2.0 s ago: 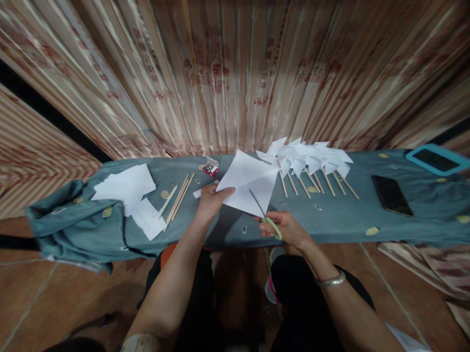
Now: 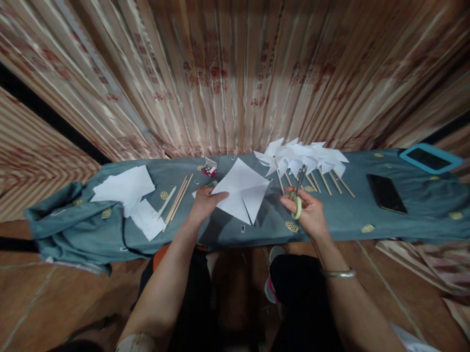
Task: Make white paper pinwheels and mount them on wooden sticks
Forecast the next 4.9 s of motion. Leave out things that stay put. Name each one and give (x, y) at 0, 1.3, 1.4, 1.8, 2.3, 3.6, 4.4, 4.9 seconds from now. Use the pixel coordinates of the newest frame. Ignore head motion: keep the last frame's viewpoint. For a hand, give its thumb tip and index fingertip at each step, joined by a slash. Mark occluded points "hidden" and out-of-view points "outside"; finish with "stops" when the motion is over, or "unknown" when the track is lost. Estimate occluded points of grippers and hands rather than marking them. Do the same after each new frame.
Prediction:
white square paper sheet: (241, 190) (250, 176) (249, 176) (245, 177) (221, 164) (228, 168) stops
scissors with pale green handles: (297, 192) (279, 182) (275, 183) (273, 187) (251, 212) (247, 218) stops
left hand: (230, 194)/(226, 195) (264, 212)/(257, 199) unknown
right hand: (281, 200)/(283, 191) (264, 183)/(270, 185) (261, 184)/(268, 186) (258, 187)/(264, 194) (241, 216)/(241, 216) (239, 223)/(238, 226) stops

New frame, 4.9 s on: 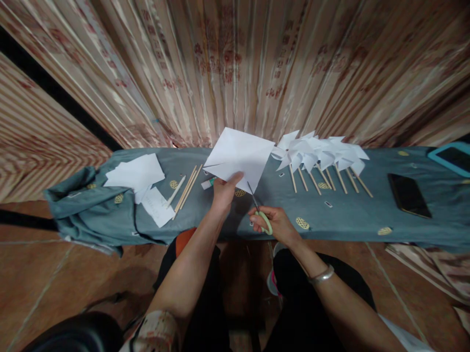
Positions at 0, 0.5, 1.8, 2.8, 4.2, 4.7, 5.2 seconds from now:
white square paper sheet: (239, 159) (245, 164) (250, 168) (251, 170) (241, 165) (246, 166) (269, 194)
scissors with pale green handles: (258, 210) (259, 208) (261, 206) (263, 206) (262, 211) (301, 189) (304, 189)
left hand: (245, 173)/(238, 171) (249, 179)/(243, 175) (253, 185)/(247, 181) (254, 187)/(248, 185) (246, 180)/(240, 174) (245, 184)/(238, 174) (254, 202)/(254, 198)
right hand: (248, 218)/(250, 220) (250, 214)/(250, 217) (250, 214)/(252, 215) (251, 212)/(252, 214) (253, 220)/(253, 221) (289, 189)/(284, 192) (286, 195)/(286, 188)

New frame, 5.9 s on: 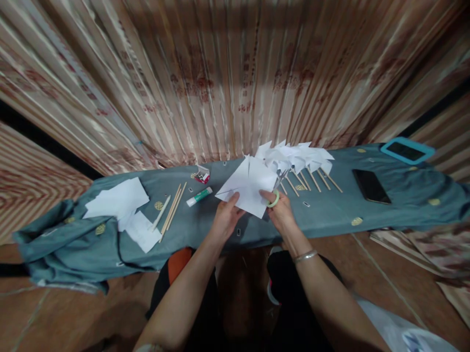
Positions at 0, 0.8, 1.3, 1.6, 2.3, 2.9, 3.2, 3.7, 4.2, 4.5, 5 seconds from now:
white square paper sheet: (248, 186) (218, 178) (223, 179) (223, 179) (223, 179) (225, 180) (226, 180) (229, 182) (229, 181) (232, 184) (234, 184)
scissors with pale green handles: (276, 192) (248, 221) (248, 222) (247, 221) (247, 221) (247, 220) (247, 220) (248, 217) stops
left hand: (241, 193)/(240, 190) (207, 184)/(206, 178) (212, 184)/(209, 177) (213, 184)/(212, 179) (212, 185)/(210, 179) (214, 185)/(212, 179) (215, 187)/(216, 183) (218, 187)/(219, 183) (220, 187)/(221, 184) (224, 188)/(223, 185) (225, 189)/(224, 186)
right hand: (259, 192)/(264, 189) (241, 226)/(240, 230) (240, 227)/(242, 233) (239, 227)/(240, 233) (239, 229)/(240, 233) (238, 229)/(240, 231) (237, 227)/(240, 230) (238, 226)/(240, 228) (239, 226)/(242, 227) (239, 225)/(243, 225) (239, 222)/(245, 229)

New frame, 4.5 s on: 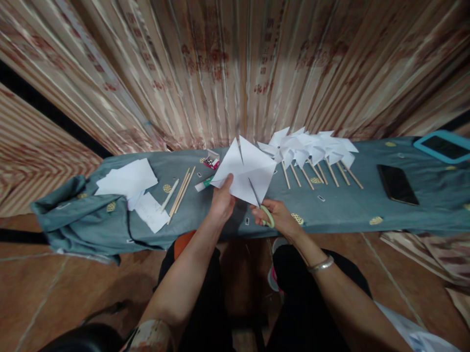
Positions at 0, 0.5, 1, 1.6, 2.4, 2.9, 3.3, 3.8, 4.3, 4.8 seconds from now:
white square paper sheet: (245, 170) (246, 171) (246, 170) (245, 171) (252, 192) (255, 198) (260, 170) (246, 157) (230, 149) (237, 153)
scissors with pale green handles: (261, 205) (261, 205) (261, 203) (260, 205) (293, 185) (285, 189) (288, 176) (277, 176) (257, 196) (255, 197)
left hand: (235, 174)/(234, 171) (237, 175)/(235, 171) (237, 175)/(235, 172) (235, 174)/(234, 171) (243, 183)/(240, 180) (246, 182)/(244, 183) (239, 180)/(246, 178) (243, 157)/(237, 153) (233, 158)/(226, 153) (243, 163)/(231, 157)
right hand: (249, 213)/(253, 214) (249, 211)/(255, 218) (250, 210)/(256, 218) (248, 212)/(254, 218) (280, 189)/(283, 185) (272, 196)/(276, 190) (273, 175)/(274, 174) (262, 175)/(262, 177) (247, 197)/(245, 206) (246, 197)/(245, 207)

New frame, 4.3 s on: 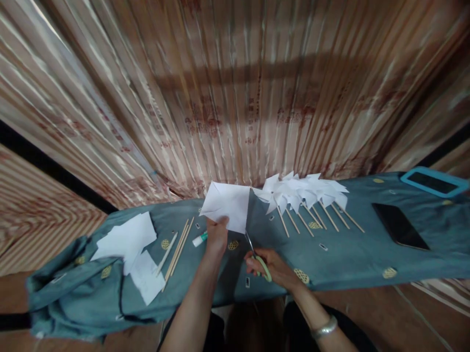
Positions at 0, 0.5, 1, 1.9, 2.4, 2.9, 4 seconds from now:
white square paper sheet: (226, 206) (234, 209) stops
left hand: (230, 216)/(223, 209) (240, 219)/(228, 213) stops

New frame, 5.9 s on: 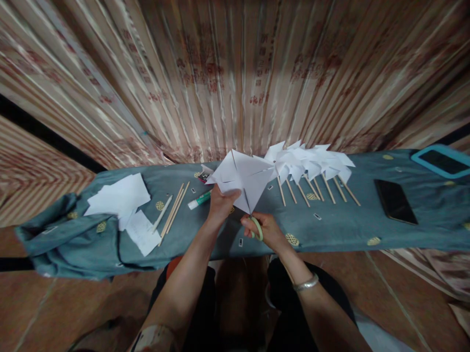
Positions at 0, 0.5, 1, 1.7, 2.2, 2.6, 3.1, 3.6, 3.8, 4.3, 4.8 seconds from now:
white square paper sheet: (240, 179) (240, 180) (243, 182) (244, 184) (244, 182) (241, 183) (233, 192) (242, 216) (240, 216) (239, 215) (236, 217)
scissors with pale green handles: (252, 217) (252, 217) (253, 216) (253, 216) (253, 215) (251, 219) (279, 217) (283, 211) (280, 209) (276, 208) hidden
left hand: (240, 190)/(233, 182) (241, 192)/(233, 183) (243, 194)/(236, 186) (244, 195)/(236, 186) (244, 195)/(237, 185) (242, 193)/(233, 184) (235, 202)/(227, 192) (239, 226)/(234, 212) (225, 222)/(213, 200) (242, 239)/(245, 223) (219, 216)/(220, 200)
right hand: (239, 222)/(243, 227) (240, 222)/(243, 227) (240, 220)/(245, 224) (240, 219)/(248, 228) (239, 219)/(247, 228) (238, 225)/(242, 229) (276, 228)/(283, 221) (283, 221)/(289, 213) (283, 215)/(285, 209) (278, 212)/(281, 208) (252, 200)/(254, 195)

